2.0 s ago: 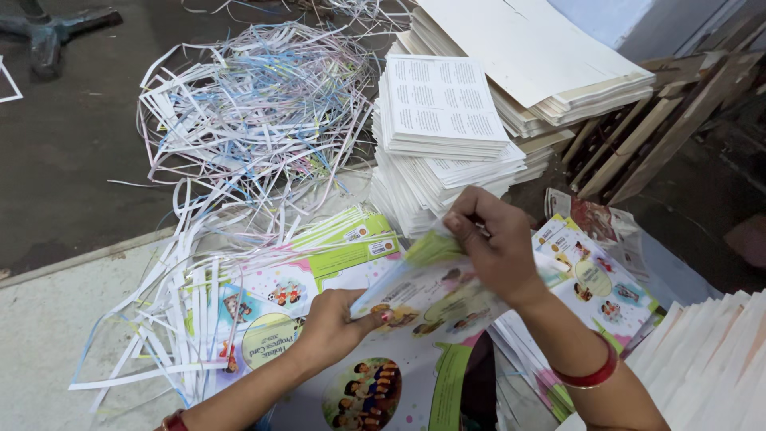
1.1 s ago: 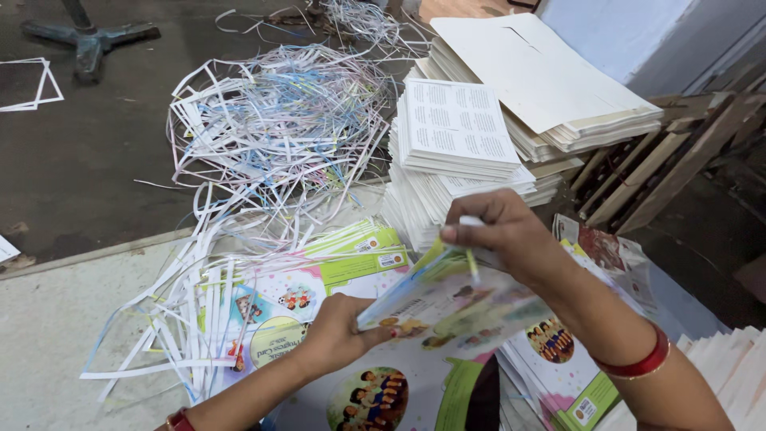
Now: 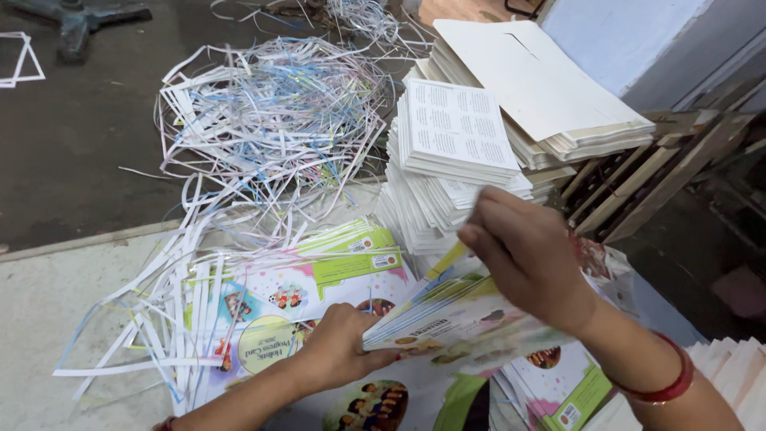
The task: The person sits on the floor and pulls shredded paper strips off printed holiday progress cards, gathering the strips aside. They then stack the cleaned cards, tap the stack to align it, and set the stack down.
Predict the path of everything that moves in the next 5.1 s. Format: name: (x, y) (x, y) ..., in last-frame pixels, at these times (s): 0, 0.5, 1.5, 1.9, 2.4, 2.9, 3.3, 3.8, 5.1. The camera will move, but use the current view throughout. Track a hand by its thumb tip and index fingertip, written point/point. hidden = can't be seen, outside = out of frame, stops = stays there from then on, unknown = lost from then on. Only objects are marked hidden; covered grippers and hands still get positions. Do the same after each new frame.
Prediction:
stack of printed progress cards: (431, 350) (468, 390) (433, 365) (507, 412) (440, 400) (410, 358) (394, 353) (416, 349) (12, 234)
long paper edge strips: (449, 257) (386, 327) (465, 254) (519, 262) (616, 315) (572, 266) hidden hidden hidden
tangle of loose paper strips: (197, 269) (197, 269) (197, 269) (197, 269) (197, 269) (197, 269) (197, 269) (197, 269) (316, 238)
left hand: (395, 359)/(401, 333) (403, 397)/(439, 360) (392, 359)/(406, 295) (318, 303)/(313, 299) (325, 344)/(356, 289) (322, 346)/(313, 323) (306, 338)/(296, 312) (324, 331)/(319, 320) outside
right hand: (464, 230)/(482, 239) (392, 293)/(399, 288) (486, 322)/(527, 314) (667, 352)/(629, 329) (454, 300)/(478, 325) (512, 313)/(555, 302) (532, 287)/(526, 281) (513, 330)/(518, 298) (333, 263)/(338, 263)

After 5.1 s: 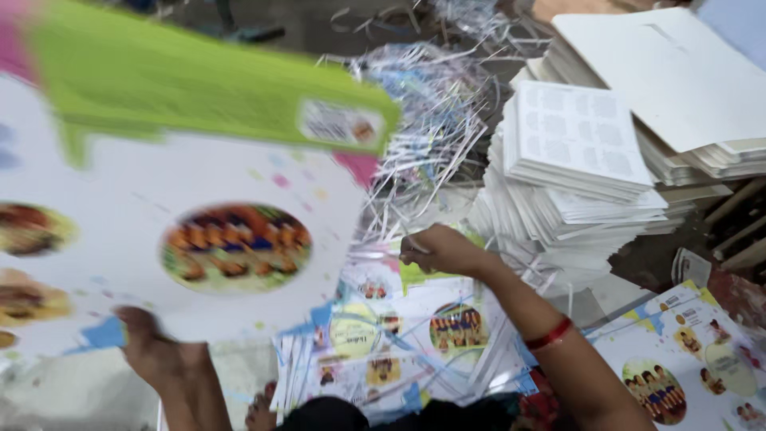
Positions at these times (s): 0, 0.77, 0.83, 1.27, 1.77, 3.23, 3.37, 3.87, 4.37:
stack of printed progress cards: (168, 198) (107, 328) (120, 328) (135, 291) (174, 268) (611, 286) (702, 329) (631, 389) (658, 400)
tangle of loose paper strips: (395, 233) (304, 258) (304, 258) (311, 239) (417, 205) stops
left hand: (120, 308)/(119, 269) (210, 395)/(205, 359) (231, 388)/(226, 355) (208, 376)/(197, 344) (153, 396)/(126, 356) (581, 276)/(569, 263) (686, 292)/(690, 257) (501, 278)/(542, 247) (390, 289)/(399, 244)
right hand: (409, 258)/(414, 259) (411, 370)/(414, 312) (413, 383)/(415, 331) (398, 253)/(395, 239) (360, 107)/(349, 33) (719, 386)/(744, 389) outside outside outside

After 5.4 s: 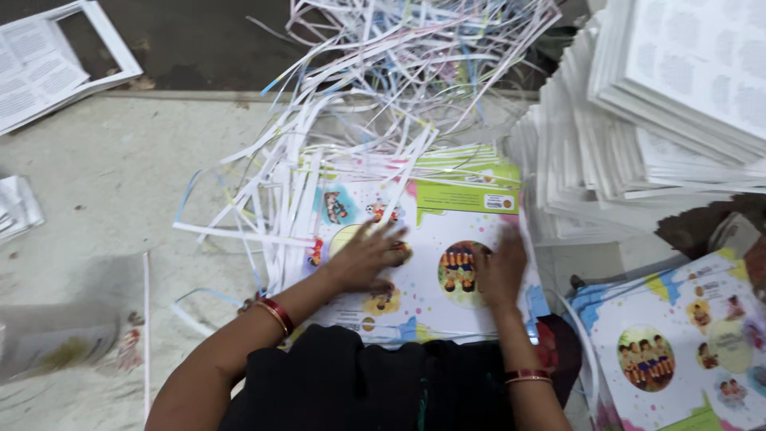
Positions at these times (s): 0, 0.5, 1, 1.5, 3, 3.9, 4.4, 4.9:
tangle of loose paper strips: (317, 156) (342, 137) (346, 140) (359, 144) (358, 138) (353, 128) (344, 132) (345, 133)
left hand: (388, 287)/(405, 246) (327, 173)/(326, 139) (343, 150)/(337, 144) (371, 183)/(365, 152) (392, 161)/(385, 137) (397, 150)/(394, 139) (402, 140)/(388, 115) (406, 140)/(400, 136)
right hand: (475, 250)/(506, 227) (407, 182)/(424, 142) (397, 139)/(408, 140) (405, 99)/(408, 96) (401, 111)/(399, 107) (405, 111)/(408, 110) (406, 129)/(412, 122) (425, 149)/(428, 138)

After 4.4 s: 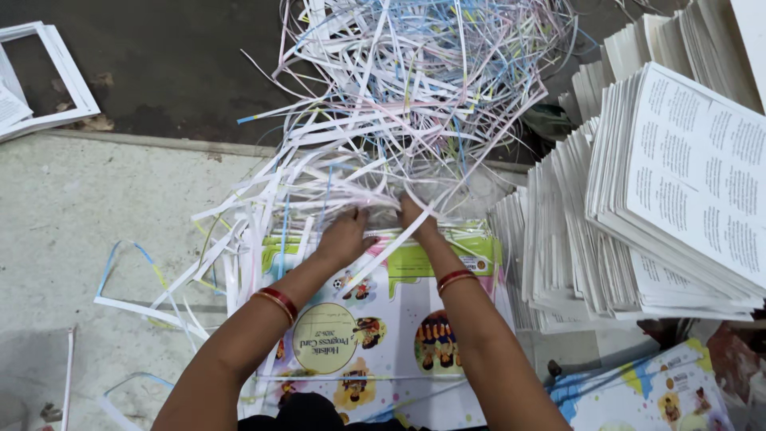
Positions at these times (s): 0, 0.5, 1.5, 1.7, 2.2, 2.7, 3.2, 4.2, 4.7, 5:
stack of printed progress cards: (385, 335) (384, 340) (384, 364) (381, 365) (385, 377) (397, 398) (384, 408) (379, 364) stops
tangle of loose paper strips: (323, 198) (321, 210) (326, 242) (348, 242) (339, 281) (332, 355) (340, 341) (307, 248) stops
left hand: (387, 235)/(374, 204) (392, 238)/(385, 226) (392, 287)/(379, 272) (392, 291)/(384, 279) (380, 360)/(393, 313) (384, 420)/(400, 393) (361, 420)/(376, 389) (393, 270)/(376, 270) (357, 266)/(365, 251) (342, 287)/(348, 262)
right hand: (390, 208)/(397, 201) (410, 241)/(414, 228) (450, 265)/(454, 234) (474, 265)/(483, 249) (481, 310)/(501, 298) (575, 315)/(577, 301) (549, 354)/(545, 326) (400, 301)/(422, 282) (376, 319)/(380, 273) (364, 313)/(376, 270)

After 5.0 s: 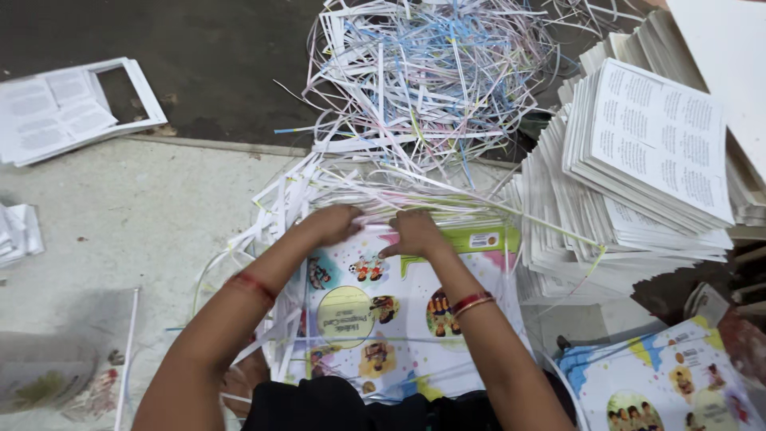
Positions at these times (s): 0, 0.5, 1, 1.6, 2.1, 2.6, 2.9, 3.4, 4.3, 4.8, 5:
stack of printed progress cards: (401, 311) (411, 318) (417, 350) (413, 324) (409, 318) (406, 317) (405, 318) (398, 326) (401, 312) (401, 310) (404, 306)
tangle of loose paper strips: (335, 198) (335, 235) (368, 252) (268, 224) (292, 229) stops
left hand: (365, 228)/(369, 211) (269, 229)/(266, 195) (425, 346)/(399, 311) (198, 139)/(191, 136) (251, 206)/(224, 141) (353, 300)/(345, 272) (348, 299)/(346, 268) (324, 301)/(320, 284) (321, 257)/(329, 235) (336, 270)/(329, 239) (338, 274)/(325, 239)
right hand: (383, 259)/(393, 227) (438, 304)/(461, 289) (436, 338)/(454, 322) (447, 305)/(473, 295) (444, 301)/(469, 291) (406, 295)/(410, 275) (369, 292)/(380, 271) (604, 197)/(592, 181) (353, 269)/(355, 226) (341, 250)/(340, 228) (333, 252)/(326, 242)

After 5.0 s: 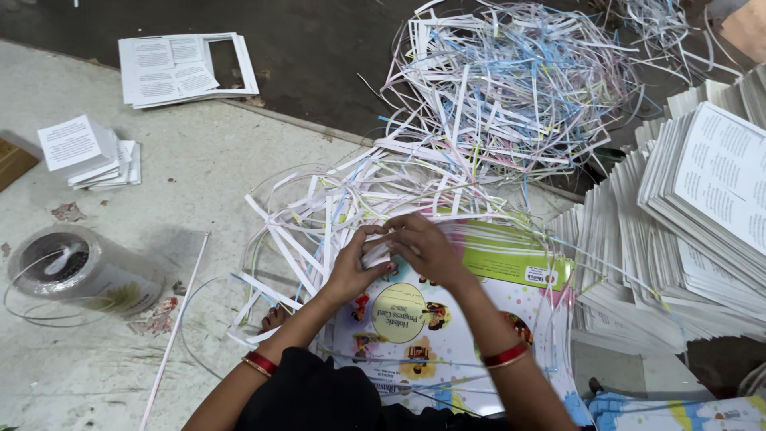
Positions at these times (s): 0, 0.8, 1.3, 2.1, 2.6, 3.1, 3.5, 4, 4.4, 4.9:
stack of printed progress cards: (452, 314) (450, 315) (458, 320) (450, 319) (448, 317) (454, 322) (455, 323) (447, 329) (451, 339) (452, 330)
tangle of loose paper strips: (353, 206) (362, 199) (359, 204) (359, 204) (359, 204) (359, 204) (354, 209) (367, 213) stops
left hand: (392, 269)/(385, 234) (399, 261)/(400, 246) (374, 227)/(383, 226) (379, 225)/(388, 230) (390, 232)/(399, 229) (390, 231)/(411, 234) (389, 242)/(405, 247) (407, 286)/(414, 255) (401, 271)/(403, 252) (393, 261)/(391, 254)
right hand: (395, 247)/(390, 236) (406, 149)/(408, 155) (419, 251)/(427, 222) (399, 243)/(403, 236) (383, 254)/(386, 245) (392, 227)/(407, 225) (382, 202)/(385, 185) (451, 289)/(446, 278) (437, 275)/(434, 255) (427, 276)/(429, 272)

